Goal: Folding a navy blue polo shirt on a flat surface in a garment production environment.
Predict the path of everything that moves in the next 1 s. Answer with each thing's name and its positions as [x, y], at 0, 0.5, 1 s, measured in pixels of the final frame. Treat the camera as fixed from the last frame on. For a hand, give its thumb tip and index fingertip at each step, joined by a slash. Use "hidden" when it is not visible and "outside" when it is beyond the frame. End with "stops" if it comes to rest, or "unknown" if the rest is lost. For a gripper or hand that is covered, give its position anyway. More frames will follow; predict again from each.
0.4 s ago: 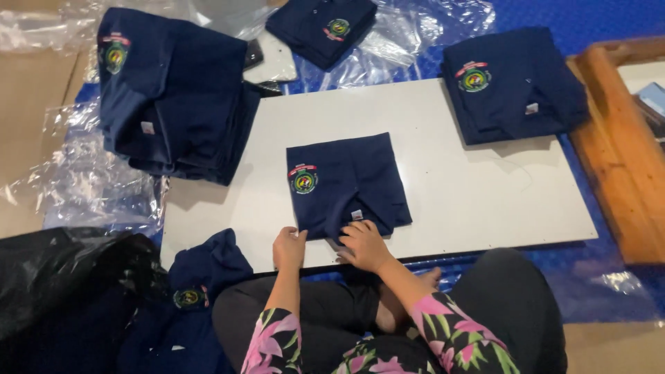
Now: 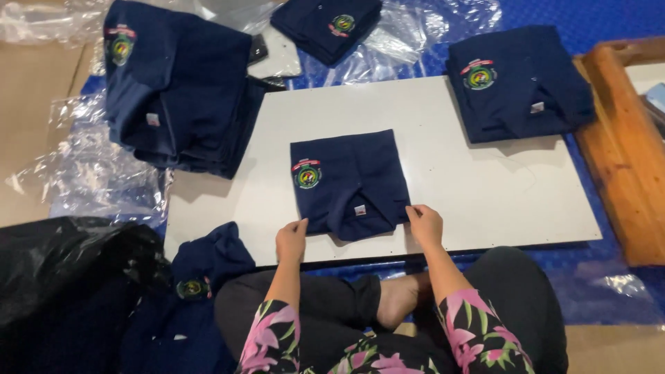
right hand: [407, 206]/[410, 209] [405, 205]/[410, 207] [402, 191]/[411, 197]

